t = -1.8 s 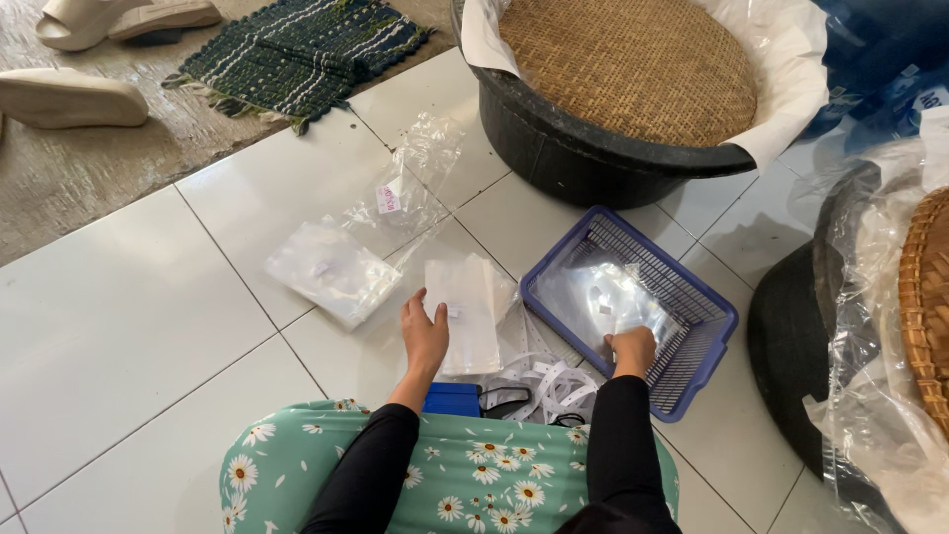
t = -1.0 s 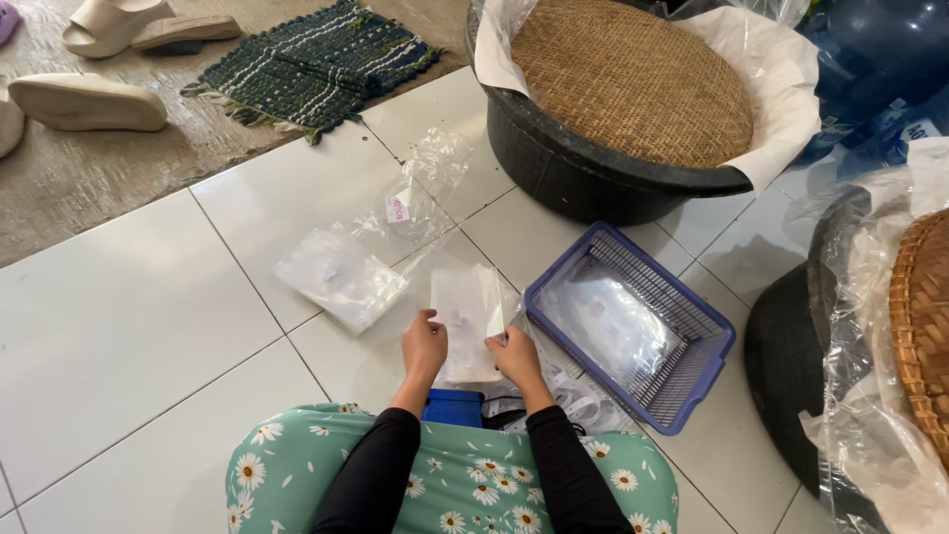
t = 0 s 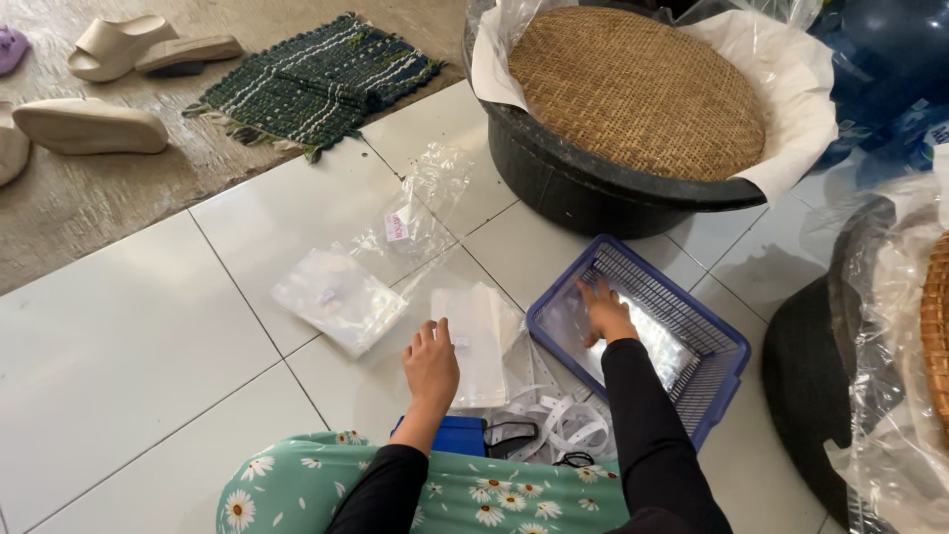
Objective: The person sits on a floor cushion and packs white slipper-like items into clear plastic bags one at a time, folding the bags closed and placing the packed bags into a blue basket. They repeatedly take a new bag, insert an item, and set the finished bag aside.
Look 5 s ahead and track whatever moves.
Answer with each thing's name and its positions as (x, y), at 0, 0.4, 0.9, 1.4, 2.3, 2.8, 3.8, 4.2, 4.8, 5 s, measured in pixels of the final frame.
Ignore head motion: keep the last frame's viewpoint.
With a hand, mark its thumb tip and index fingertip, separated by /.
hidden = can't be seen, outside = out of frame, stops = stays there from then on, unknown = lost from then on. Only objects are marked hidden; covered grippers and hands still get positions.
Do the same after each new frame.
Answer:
small bunch of clear plastic bags: hidden (598, 331) (605, 331) (597, 332) (539, 297) (457, 308) (460, 319) (439, 317) (445, 319) (466, 329)
left hand: (450, 348)/(442, 320) (456, 348)/(450, 322) (475, 341)/(472, 316) (521, 354)/(508, 311) (500, 343)/(514, 318) (403, 308)/(410, 292) (417, 322)/(419, 304) (391, 306)/(386, 289) (401, 311)/(386, 296) (425, 315)/(423, 303)
right hand: (589, 347)/(578, 283) (590, 335)/(596, 315) (641, 314)/(640, 311) (629, 319)/(616, 318) (555, 326)/(555, 314) (527, 329)/(522, 328) (511, 331)/(507, 331) (497, 331)/(514, 322) (502, 334)/(510, 326) (503, 323)/(499, 320)

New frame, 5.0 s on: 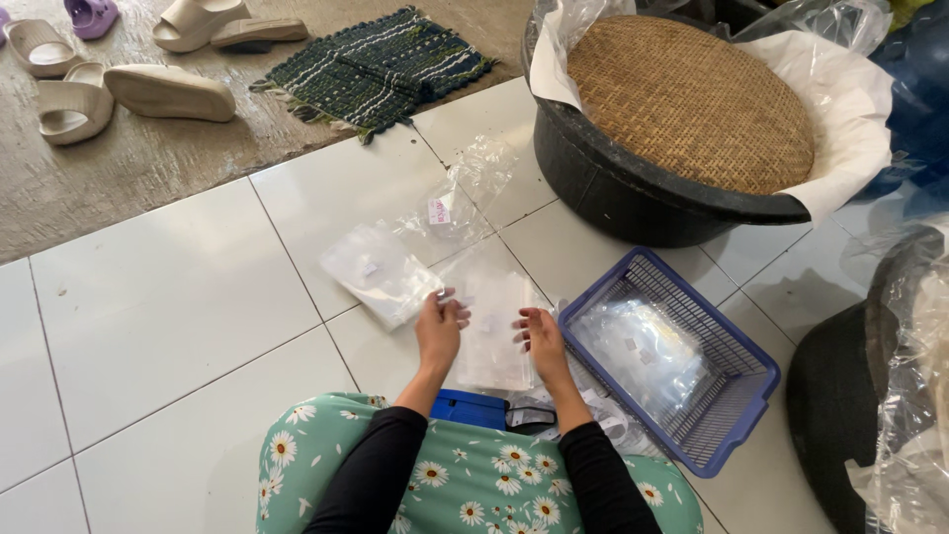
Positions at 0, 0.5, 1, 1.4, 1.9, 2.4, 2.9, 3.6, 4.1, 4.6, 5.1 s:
small bunch of clear plastic bags: hidden hidden hidden hidden (631, 348) (625, 347) (629, 348) (530, 318) (520, 301) (505, 311) (541, 308)
left hand: (453, 301)/(452, 290) (527, 471)/(535, 484) (614, 444)/(629, 438) (485, 388)/(493, 369) (489, 393)/(497, 374) (486, 395)/(494, 377) (499, 385)/(506, 366) (497, 324)/(520, 315) (483, 308)/(495, 296) (482, 309)/(480, 299) (457, 292)/(470, 278)
right hand: (527, 318)/(523, 315) (532, 329)/(548, 307) (649, 328)/(668, 313) (614, 381)/(645, 326) (604, 383)/(631, 334) (598, 378)/(607, 324) (648, 343)/(634, 334) (505, 362)/(497, 335) (552, 321)/(555, 316) (534, 327)/(533, 316) (590, 319)/(583, 313)

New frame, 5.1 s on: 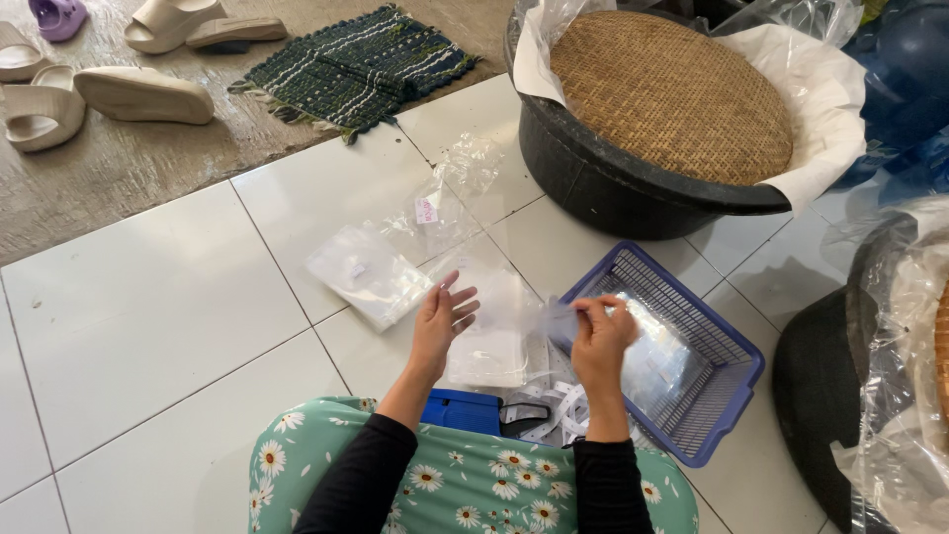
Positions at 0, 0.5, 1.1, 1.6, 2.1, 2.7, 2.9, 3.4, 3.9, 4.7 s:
small bunch of clear plastic bags: (531, 304) (527, 307) (488, 302) (479, 306) (460, 306) (466, 311) (493, 325) hidden hidden hidden
small bunch of clear plastic bags: hidden hidden hidden hidden hidden hidden hidden (612, 335) (614, 342) (654, 348)
left hand: (446, 291)/(460, 277) (495, 329)/(514, 316) (460, 303)/(467, 288) (434, 294)/(435, 282) (427, 287)/(428, 277) (415, 283)/(418, 269) (467, 315)/(458, 297) (473, 341)/(441, 312) (476, 341)/(450, 310) (521, 313)/(507, 295)
right hand: (580, 313)/(573, 307) (509, 327)/(527, 303) (535, 317)/(530, 318) (532, 315)/(526, 316) (524, 306)/(516, 301) (520, 335)/(530, 322) (541, 324)/(545, 315) (600, 346)/(616, 293) (626, 368)/(602, 331) (693, 344)/(689, 343)

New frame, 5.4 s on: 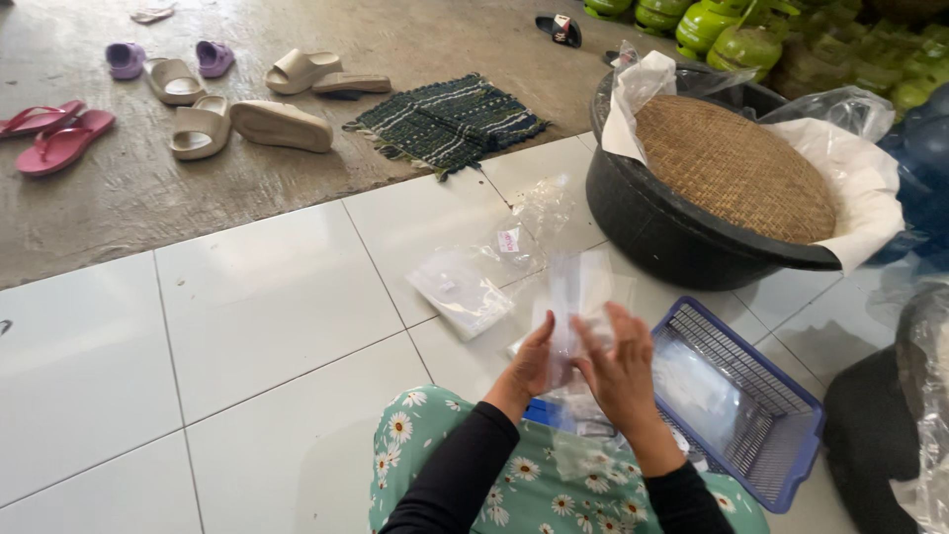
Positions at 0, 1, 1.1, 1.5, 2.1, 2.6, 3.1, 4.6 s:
small bunch of clear plastic bags: (571, 334) (563, 342) (529, 323) (396, 272) (489, 299) (455, 277) (553, 324) (521, 324)
left hand: (544, 307)/(593, 316) (528, 338)/(533, 308) (494, 326)/(496, 287) (414, 291)/(404, 265) (493, 306)/(493, 280) (451, 292)/(437, 270) (545, 344)/(543, 321) (480, 305)/(476, 290)
right hand: (578, 359)/(582, 319) (624, 366)/(614, 362) (621, 368)/(613, 361) (573, 375)/(578, 364) (581, 363)/(580, 357) (577, 373)/(588, 363) (595, 357)/(601, 350) (600, 359)/(594, 361)

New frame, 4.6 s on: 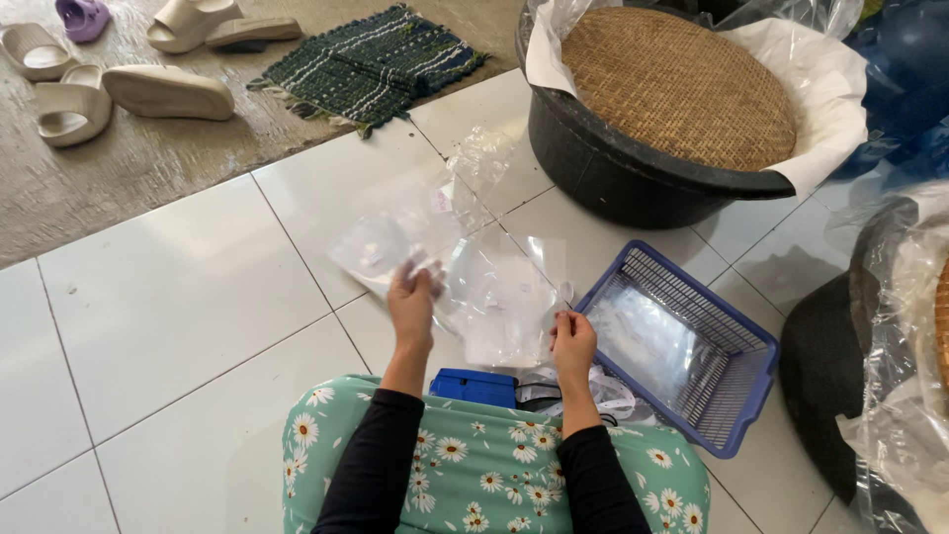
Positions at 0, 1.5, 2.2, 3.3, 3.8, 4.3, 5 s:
stack of clear plastic bags: (503, 311) (503, 311) (503, 311) (502, 314) (511, 317) (518, 299) (520, 297)
small bunch of clear plastic bags: (474, 285) (487, 298) (503, 308) hidden hidden hidden hidden
left hand: (426, 271)/(421, 255) (461, 283)/(449, 273) (472, 282)/(443, 278) (493, 328)/(451, 324) (506, 338)/(501, 330) (495, 314)/(475, 283) (518, 315)/(479, 274)
right hand: (561, 311)/(556, 313) (548, 305)/(549, 298) (534, 311)/(547, 303) (510, 337)/(523, 348) (526, 343)/(528, 335) (516, 316)/(528, 298) (519, 321)/(549, 283)

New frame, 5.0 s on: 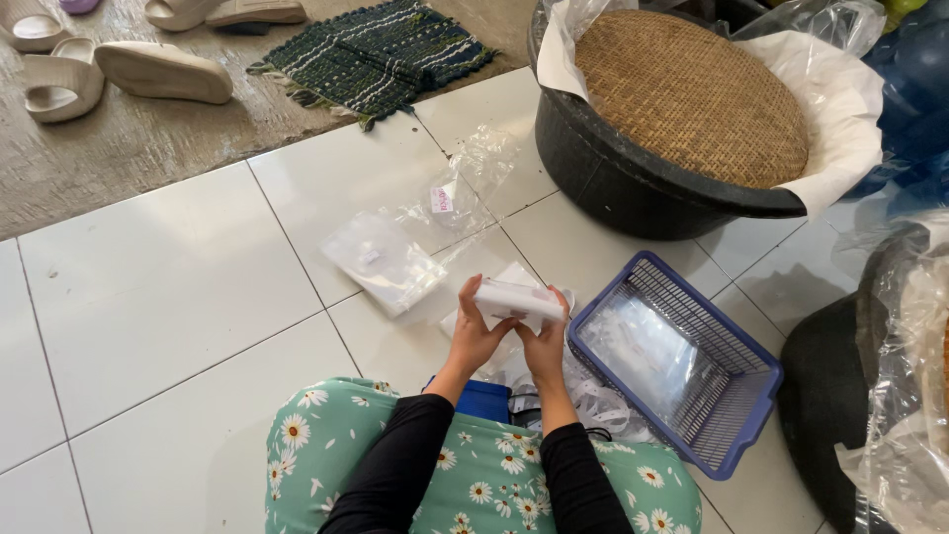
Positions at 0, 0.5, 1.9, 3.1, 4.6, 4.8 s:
stack of clear plastic bags: (517, 303) (514, 297) (516, 306) (503, 325) stops
small bunch of clear plastic bags: hidden hidden (637, 347) (639, 351) (516, 309) (516, 309)
left hand: (515, 320)/(477, 276) (506, 309)/(483, 275) (496, 295)/(482, 266) (486, 324)/(465, 296) (430, 274)/(513, 283) (472, 296)/(507, 284)
right hand: (515, 325)/(548, 288) (529, 322)/(549, 276) (524, 321)/(526, 301) (653, 364)/(689, 394) (546, 323)/(553, 304) (542, 317)/(547, 299)

